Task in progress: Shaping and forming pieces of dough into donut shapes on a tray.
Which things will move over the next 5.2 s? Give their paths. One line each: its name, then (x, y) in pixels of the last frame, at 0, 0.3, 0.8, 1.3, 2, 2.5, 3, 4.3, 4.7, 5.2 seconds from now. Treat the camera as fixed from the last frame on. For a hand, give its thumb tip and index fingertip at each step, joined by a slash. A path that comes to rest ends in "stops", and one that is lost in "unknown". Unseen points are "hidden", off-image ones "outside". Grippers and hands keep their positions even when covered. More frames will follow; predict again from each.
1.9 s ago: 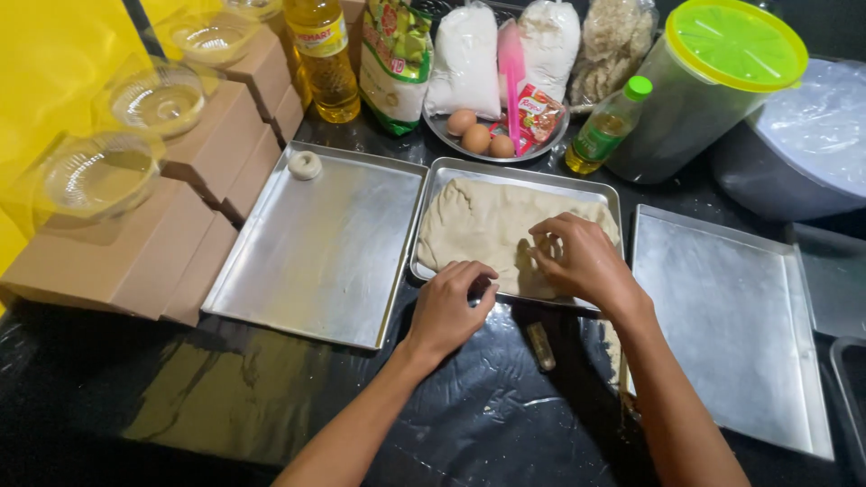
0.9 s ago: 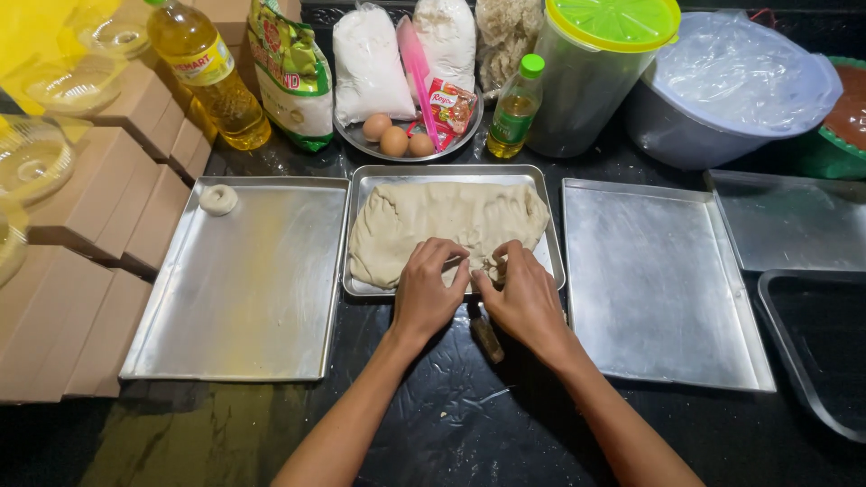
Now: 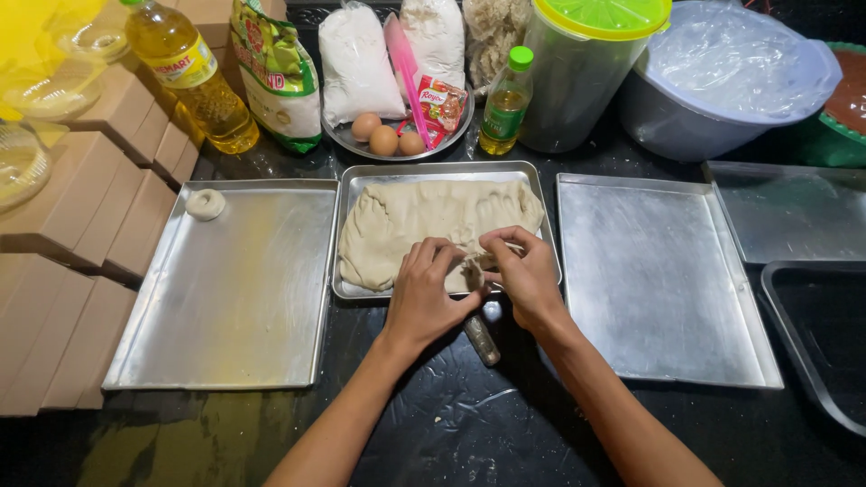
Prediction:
left hand: (475, 290)/(462, 258) (477, 282)/(461, 257) (474, 262)/(466, 251) (485, 284)/(462, 256) (463, 255)/(447, 237) (446, 251)/(447, 240) (448, 253)/(450, 245) (468, 273)/(460, 248) (469, 274)/(469, 254) (458, 276)/(459, 237)
right hand: (490, 240)/(484, 239) (496, 237)/(491, 235) (489, 276)/(488, 231) (488, 257)/(490, 235) (468, 286)/(461, 233) (488, 285)/(463, 245) (476, 275)/(468, 253) (486, 259)/(477, 237) (486, 271)/(474, 239) (473, 262)/(495, 227)

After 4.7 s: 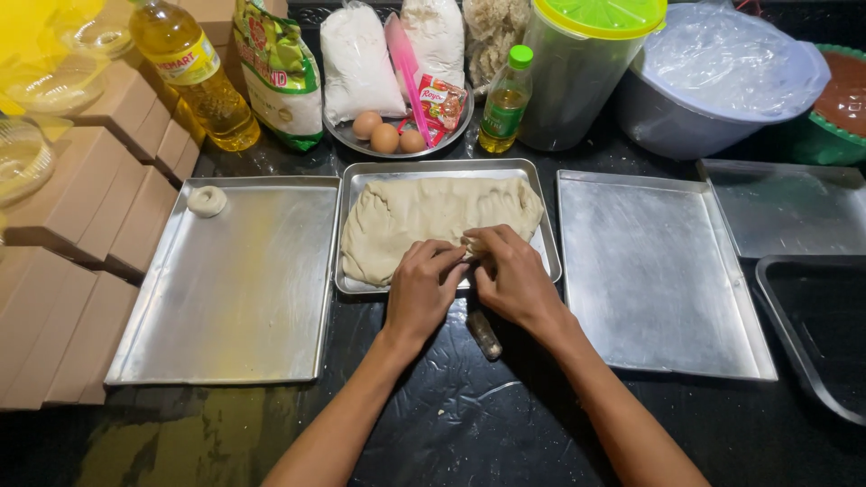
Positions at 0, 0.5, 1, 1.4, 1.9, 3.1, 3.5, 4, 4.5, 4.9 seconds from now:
small piece of dough: hidden hidden (483, 254) (496, 260) (495, 257) (505, 252) (512, 256) (518, 249) (519, 233) (494, 245)
left hand: (463, 268)/(463, 249) (453, 270)/(454, 233) (458, 271)/(458, 238) (460, 271)/(463, 241) (462, 271)/(461, 241) (487, 268)/(485, 245) (475, 264)/(480, 249) (481, 267)/(479, 248) (469, 258)/(464, 247) (470, 255)/(466, 232)
right hand: (480, 265)/(468, 234) (467, 257)/(487, 223) (482, 260)/(480, 242) (491, 264)/(489, 254) (483, 268)/(488, 249) (486, 249)/(488, 246) (490, 255)/(488, 259) (512, 233)/(504, 231) (493, 228)/(488, 228) (498, 231)/(492, 236)

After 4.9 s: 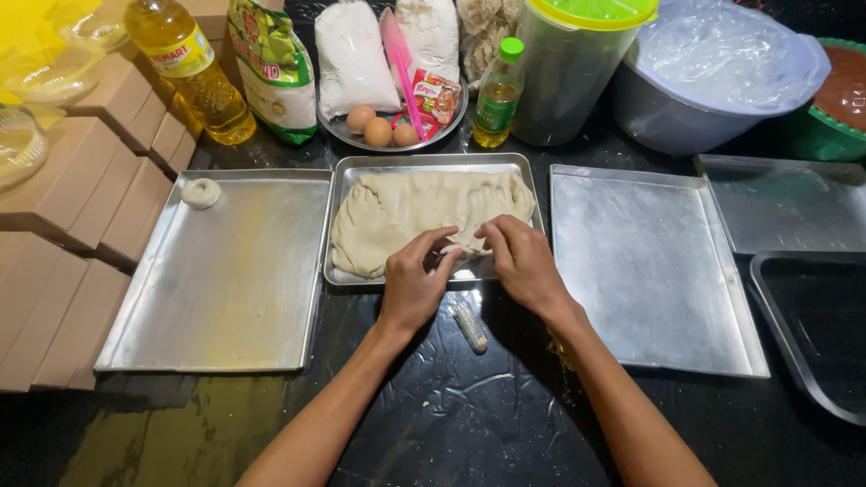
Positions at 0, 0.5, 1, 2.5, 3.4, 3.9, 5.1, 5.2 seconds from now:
small piece of dough: (484, 242) (477, 255) (490, 252) (520, 246) (511, 244) (501, 229) (496, 246) (495, 246)
left hand: (460, 252)/(456, 230) (469, 259)/(451, 222) (458, 261)/(454, 232) (465, 270)/(464, 253) (465, 272)/(464, 254) (460, 272)/(458, 252) stops
right hand: (488, 228)/(482, 233) (473, 260)/(475, 248) (480, 251)/(478, 247) (521, 208)/(522, 240) (503, 215)/(492, 215) (484, 231)/(483, 198) (479, 230)/(460, 214) (479, 228)/(457, 218)

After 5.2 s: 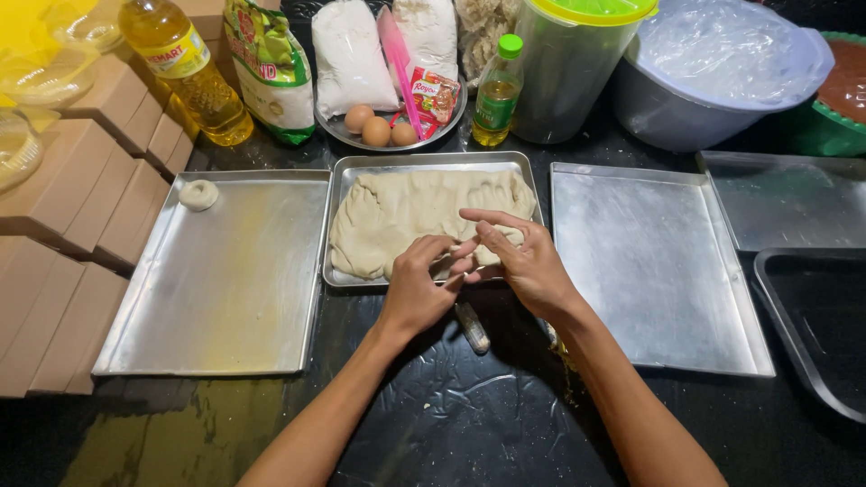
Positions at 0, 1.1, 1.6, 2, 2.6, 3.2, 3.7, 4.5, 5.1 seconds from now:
small piece of dough: (498, 245) (483, 258) (471, 254) (417, 258) (434, 270) (450, 282) (440, 285) (435, 310) hidden
left hand: (459, 269)/(456, 245) (422, 234)/(433, 226) (391, 226)/(425, 215) (385, 228)/(437, 219) (426, 249)/(497, 257) (447, 252)/(472, 251) (436, 243)/(451, 287) (399, 242)/(453, 229) (425, 253)/(486, 243)
right hand: (482, 226)/(459, 216) (462, 252)/(442, 252) (457, 247)/(442, 219) (430, 267)/(423, 222) (429, 272)/(438, 214) (467, 254)/(469, 228) (480, 239)/(473, 226) (423, 270)/(414, 223) (440, 301)/(434, 225)

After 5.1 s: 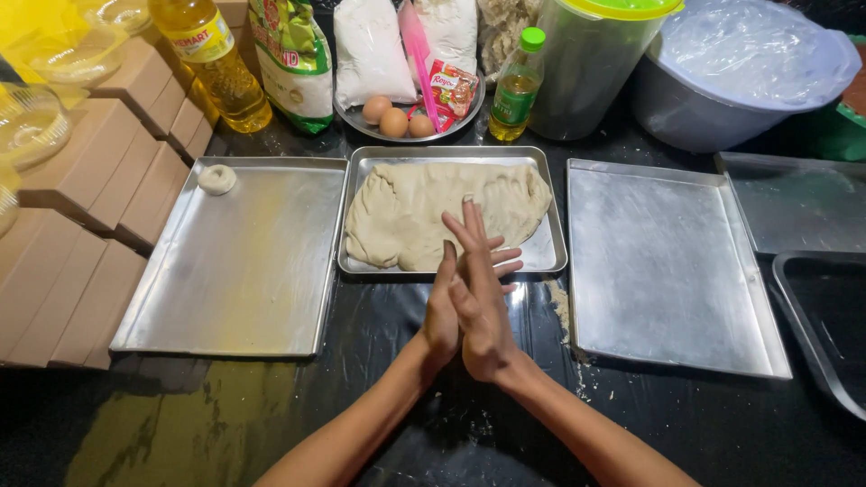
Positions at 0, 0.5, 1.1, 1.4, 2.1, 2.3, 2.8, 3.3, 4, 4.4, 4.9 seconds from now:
small piece of dough: hidden hidden (463, 271) (452, 276) (446, 275) (441, 271) (440, 274) (455, 264) (468, 249) (476, 240) (492, 244)
left hand: (441, 244)/(501, 238) (468, 253)/(526, 260) (483, 260)/(494, 247) (445, 233)/(471, 260) (468, 273)/(462, 213) (471, 246)/(469, 227) (432, 234)/(456, 263) (420, 227)/(477, 230) (411, 222)/(464, 219) (406, 221)/(454, 216) (405, 222)/(456, 220)
right hand: (458, 289)/(453, 215) (487, 243)/(492, 207) (496, 235)/(494, 216) (487, 243)/(483, 225) (491, 238)/(486, 223) (489, 242)/(484, 225) (467, 259)/(463, 239) (449, 265)/(451, 243) (492, 224)/(488, 255) (454, 259)/(456, 217) (467, 243)/(456, 237)

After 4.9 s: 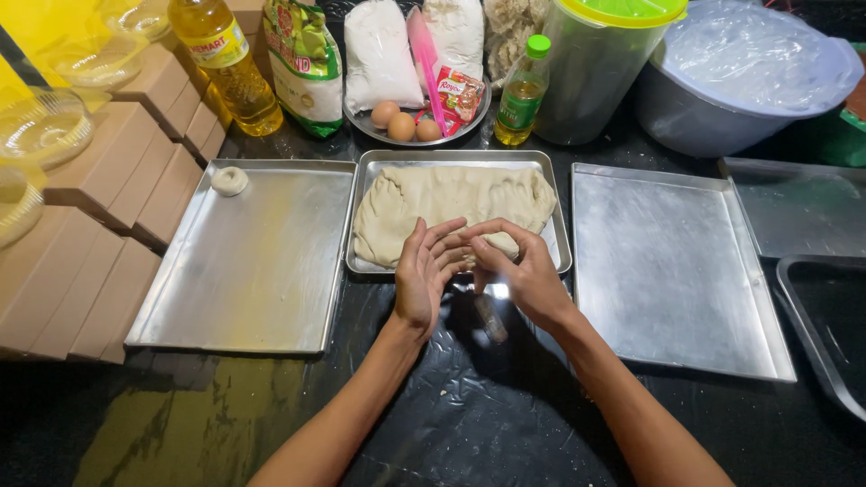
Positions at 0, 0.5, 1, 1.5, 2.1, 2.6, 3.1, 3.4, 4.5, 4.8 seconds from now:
small piece of dough: (499, 245) (496, 245) (492, 265) (484, 272) hidden hidden (466, 274) (462, 274) (473, 265) (475, 256)
left hand: (415, 223)/(465, 222) (423, 225)/(468, 223) (413, 225)/(456, 222) (417, 222)/(461, 219) (429, 236)/(509, 239) (464, 256)/(501, 259) (455, 234)/(486, 253) (431, 225)/(461, 226) (466, 239)/(486, 266) (451, 226)/(491, 247)
right hand: (476, 244)/(465, 238) (475, 236)/(460, 242) (465, 261)/(446, 247) (456, 272)/(442, 260) (423, 304)/(435, 230) (468, 249)/(484, 207) (468, 266)/(468, 227) (450, 298)/(442, 245) (461, 290)/(458, 224) (477, 269)/(459, 236)

